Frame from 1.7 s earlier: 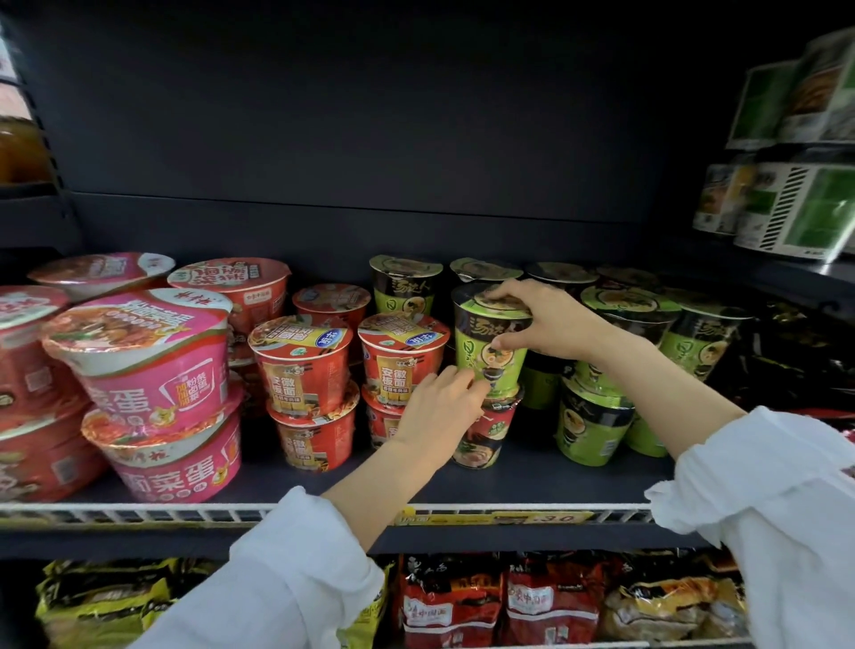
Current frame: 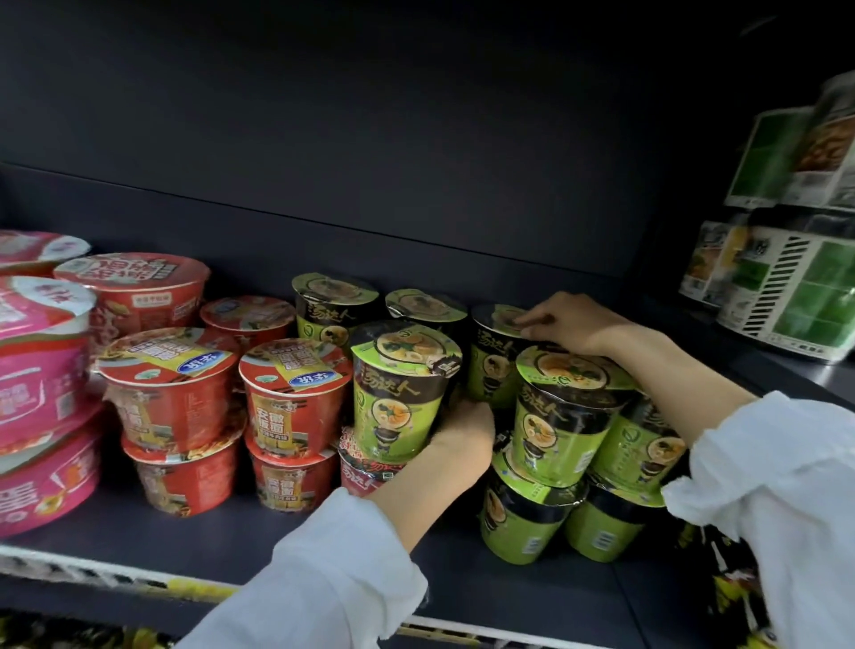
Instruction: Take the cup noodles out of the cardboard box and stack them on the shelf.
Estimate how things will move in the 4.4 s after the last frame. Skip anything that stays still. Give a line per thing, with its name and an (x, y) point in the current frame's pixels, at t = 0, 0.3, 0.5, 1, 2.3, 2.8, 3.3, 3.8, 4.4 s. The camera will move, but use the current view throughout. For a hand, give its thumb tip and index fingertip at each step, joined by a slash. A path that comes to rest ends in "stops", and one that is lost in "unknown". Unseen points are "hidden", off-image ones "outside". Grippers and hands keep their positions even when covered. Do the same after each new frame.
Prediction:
green noodle cup with black rim: (500, 356) (490, 356) (489, 357) (489, 356) (505, 324) stops
green noodle cup with black rim: (564, 416) (564, 416) (564, 416) (564, 416) (551, 426) (534, 426) (503, 413) stops
green noodle cup with black rim: (525, 515) (525, 515) (525, 515) (525, 515) (519, 514) (499, 523) (478, 516) (476, 518) (467, 493)
right hand: (519, 329)/(511, 319) (494, 335)/(507, 330) (502, 338)/(495, 314) (492, 337)/(507, 332) (518, 383)/(514, 345) (518, 396)/(490, 352) (494, 403)/(477, 352) (493, 397)/(477, 351) (612, 397)/(607, 364)

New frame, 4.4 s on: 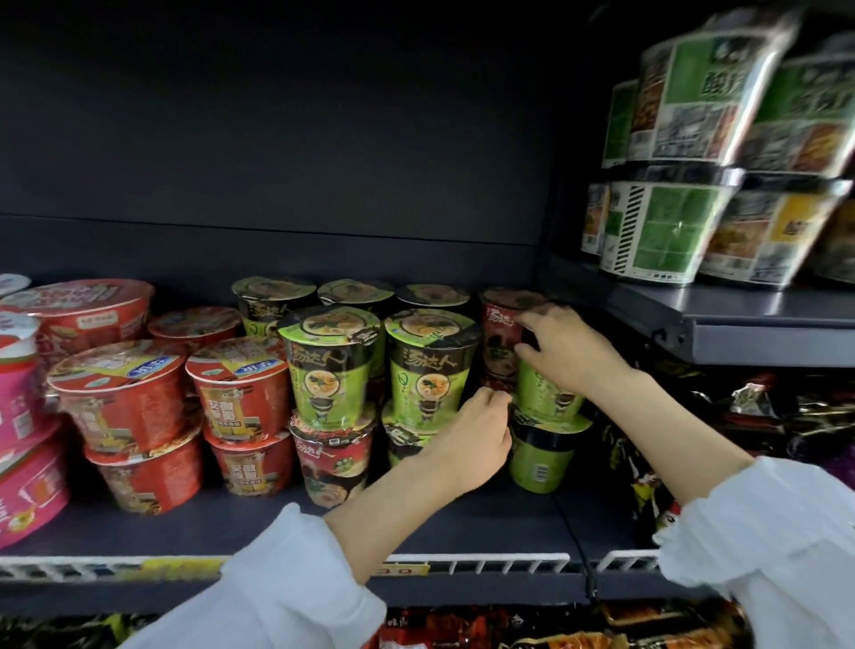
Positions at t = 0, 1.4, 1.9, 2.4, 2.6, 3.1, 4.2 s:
dark red noodle cup: (505, 332) (499, 311) (527, 322) stops
green noodle cup with black rim: (549, 384) (556, 386) (555, 380) (530, 379) (524, 381) (527, 380) (508, 373)
green noodle cup with black rim: (542, 454) (542, 454) (547, 458) (525, 466) (519, 469) (517, 468) (508, 466)
right hand: (520, 343)/(517, 318) (496, 306)/(497, 303) (529, 332)/(540, 305) (509, 357)/(508, 321) (507, 355)/(500, 319) (520, 362)/(513, 324) (516, 379)/(519, 321)

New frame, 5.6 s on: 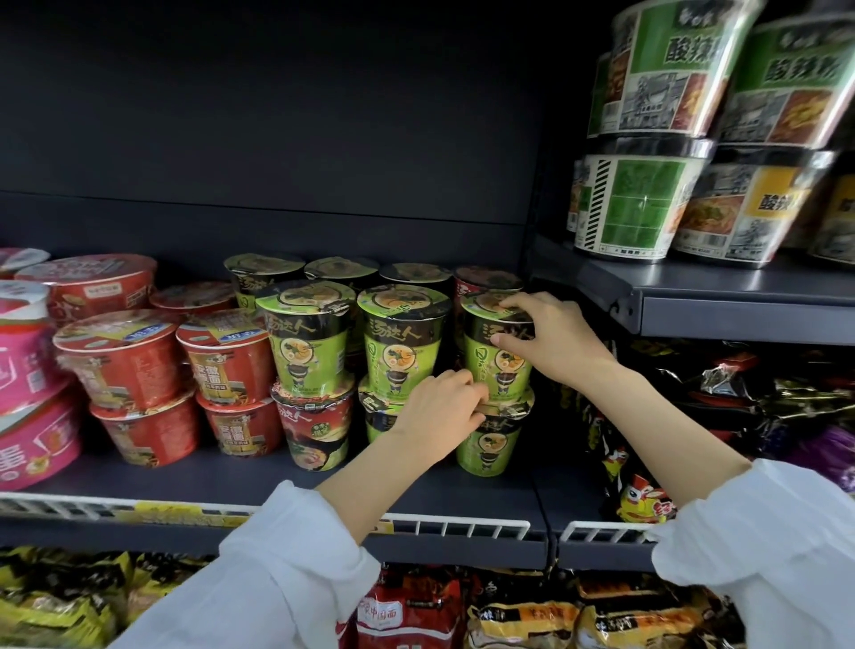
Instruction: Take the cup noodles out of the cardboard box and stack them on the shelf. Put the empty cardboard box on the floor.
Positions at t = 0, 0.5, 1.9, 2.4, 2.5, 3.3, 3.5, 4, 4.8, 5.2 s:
left hand: (490, 403)/(491, 386) (499, 403)/(486, 387) outside outside outside unknown
right hand: (492, 335)/(500, 299) (498, 353)/(500, 298) outside unknown

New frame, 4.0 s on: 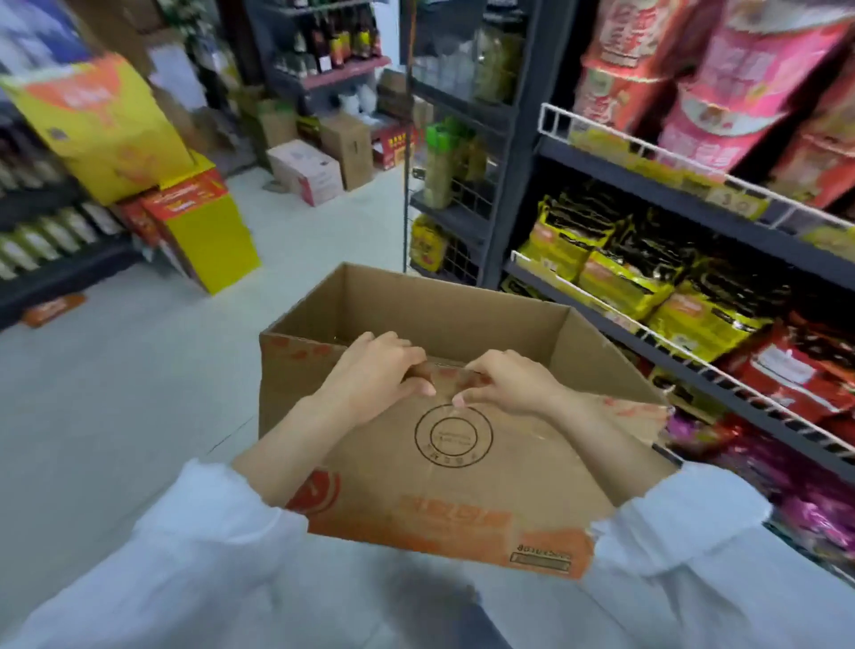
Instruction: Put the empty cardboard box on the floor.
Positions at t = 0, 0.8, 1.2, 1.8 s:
open brown cardboard box: (452, 412) (172, 165) (130, 113) (131, 112)
left hand: (442, 383)/(425, 370) (151, 169)/(146, 170) (125, 127)/(119, 128) (140, 135)/(136, 138)
right hand: (444, 400)/(448, 391) (173, 170)/(181, 172) (145, 131)/(155, 134) (152, 133)/(161, 138)

